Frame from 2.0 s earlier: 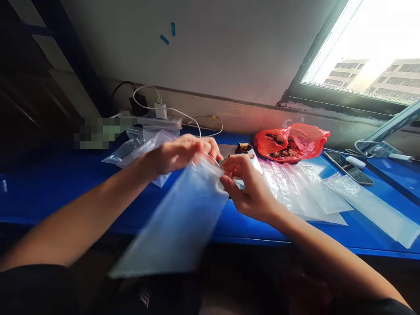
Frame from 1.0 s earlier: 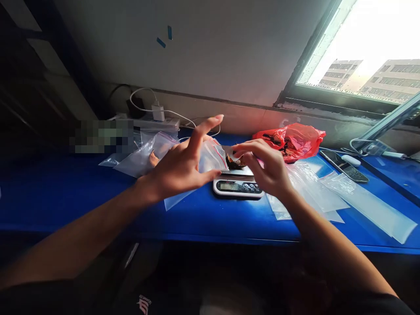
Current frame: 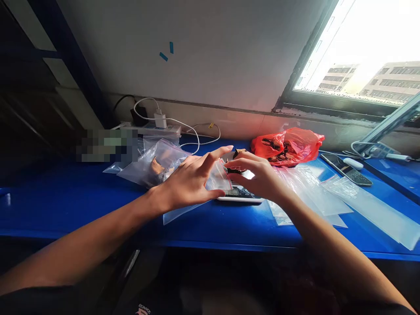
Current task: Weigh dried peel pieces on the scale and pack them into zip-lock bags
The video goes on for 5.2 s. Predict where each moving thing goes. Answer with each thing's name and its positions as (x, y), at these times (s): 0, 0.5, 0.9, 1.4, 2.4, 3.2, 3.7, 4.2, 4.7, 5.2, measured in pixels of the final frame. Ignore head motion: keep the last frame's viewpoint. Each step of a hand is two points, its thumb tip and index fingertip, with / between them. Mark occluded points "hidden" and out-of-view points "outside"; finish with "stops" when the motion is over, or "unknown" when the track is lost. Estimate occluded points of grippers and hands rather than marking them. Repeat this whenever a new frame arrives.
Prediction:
clear zip-lock bag: (197, 188) (196, 187) (195, 191) (199, 185) (206, 184) (207, 179) (208, 175) (214, 217) (212, 212) (154, 139)
dark curled dried peel piece: (236, 167) (240, 166) (228, 179) hidden hidden hidden hidden hidden hidden hidden
small dark dried peel piece: hidden hidden hidden (236, 172) (242, 151) hidden hidden hidden hidden hidden
left hand: (220, 193)/(231, 149) (218, 189)/(227, 144) (222, 193)/(233, 151) (223, 181)/(219, 136) (222, 174)/(217, 143) (201, 143)/(202, 137) (203, 144)/(201, 148) (223, 166)/(220, 170) (218, 157)/(216, 166) (132, 103)/(132, 113)
right hand: (229, 174)/(226, 171) (239, 174)/(237, 173) (229, 178)/(225, 179) (248, 158)/(247, 154) (248, 154)/(242, 150) (229, 157)/(233, 166) (228, 150)/(227, 146) (224, 170)/(225, 174) (230, 173)/(231, 176) (260, 154)/(260, 160)

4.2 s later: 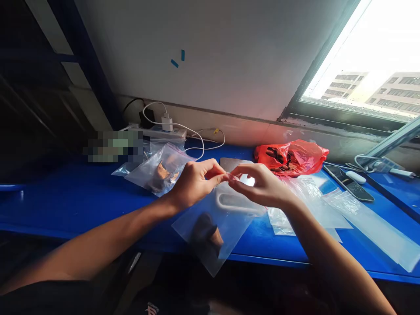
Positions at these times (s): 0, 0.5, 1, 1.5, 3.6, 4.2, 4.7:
clear zip-lock bag: (215, 223) (214, 217) (162, 143) (165, 156) stops
red plastic bag of peel: (291, 158) (291, 158) (291, 158) (291, 158) (281, 163) (280, 160) (277, 162)
left hand: (228, 176)/(225, 179) (224, 168)/(221, 176) (144, 111)/(144, 120) unknown
right hand: (229, 180)/(229, 184) (235, 183)/(235, 187) (264, 167)/(264, 172) (282, 121)/(281, 128) (276, 159)/(279, 161) (273, 153)/(272, 156) (281, 157)/(275, 157)

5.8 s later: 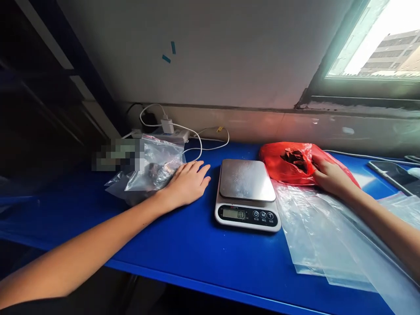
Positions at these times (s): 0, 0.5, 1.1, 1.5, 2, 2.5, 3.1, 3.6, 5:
red plastic bag of peel: (299, 164) (298, 166) (297, 164) (302, 160) (301, 159) (302, 151) (302, 151) (297, 160) (299, 155)
large pale dried peel piece: hidden hidden hidden hidden hidden (314, 108) (247, 170) (251, 170) (251, 170)
left hand: (207, 178)/(209, 167) (209, 176)/(212, 166) (205, 178)/(208, 169) (222, 145)/(226, 150) (274, 150)/(279, 152) (249, 142)/(250, 140) (246, 151)/(247, 145) (247, 151)/(247, 145) unknown
right hand: (305, 165)/(300, 163) (307, 167)/(302, 166) (303, 165)/(298, 166) (304, 144)/(307, 149) (274, 149)/(272, 151) (298, 115)/(300, 106) (251, 161)/(246, 164) (287, 146)/(291, 151) (294, 148)/(289, 151)

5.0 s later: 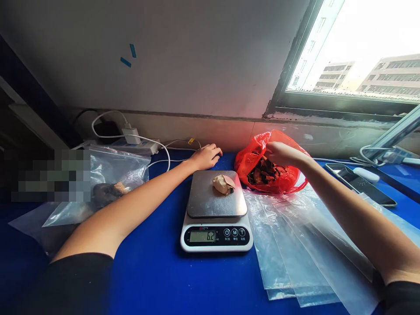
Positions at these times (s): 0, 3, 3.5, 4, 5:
right hand: (265, 156)/(262, 159) (269, 156)/(270, 157) (254, 156)/(260, 159) (257, 149)/(260, 151) (260, 198)/(248, 198)

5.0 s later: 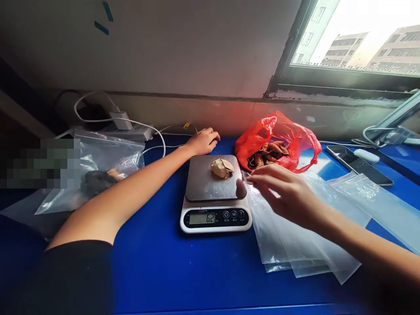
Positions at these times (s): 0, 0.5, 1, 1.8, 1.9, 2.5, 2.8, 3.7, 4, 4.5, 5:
red plastic bag of peel: (276, 145) (276, 145) (276, 145) (276, 145) (276, 145) (278, 144) (280, 145) (278, 147) (267, 147) (266, 147) (262, 145)
grey-brown dried peel piece: (241, 187) (235, 188) (235, 188) (235, 188) (235, 188) (235, 188) (238, 190) (262, 149) hidden hidden hidden
left hand: (219, 142)/(219, 140) (220, 144)/(219, 138) (219, 144)/(219, 138) (220, 144)/(220, 138) (221, 143)/(220, 138) (241, 203)/(241, 197) (235, 193)/(239, 199) (251, 146)/(268, 144) (227, 149)/(231, 146) (241, 146)/(236, 142) (240, 140)/(238, 135)
right hand: (259, 180)/(246, 180) (257, 182)/(250, 167) (266, 168)/(260, 157) (260, 167)/(258, 159) (260, 168)/(258, 162) (261, 168)/(256, 173) (283, 154)/(275, 157) (283, 155)/(274, 154) (255, 184)/(247, 179) (255, 181)/(247, 177) (255, 180)/(248, 178)

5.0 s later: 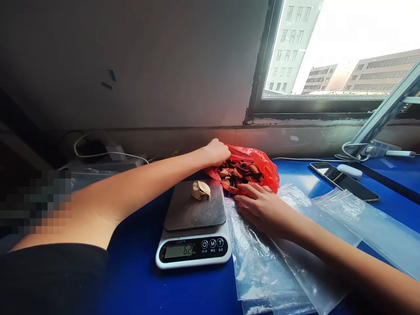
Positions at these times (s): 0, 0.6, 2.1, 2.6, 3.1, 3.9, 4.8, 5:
large pale dried peel piece: (200, 190) (200, 190) (200, 190) (200, 190) (200, 190) (200, 190) (203, 189) (205, 181)
tan curled dried peel piece: hidden (178, 211) (193, 203) stops
clear zip-lock bag: (312, 262) (312, 262) (312, 262) (287, 293) (289, 291) (291, 289) stops
left hand: (227, 165)/(225, 160) (171, 214)/(178, 212) (162, 204)/(169, 193) (153, 223)/(168, 224) (154, 239)/(171, 239) (198, 187)/(194, 175) (207, 196)/(207, 186) (210, 188)/(210, 178)

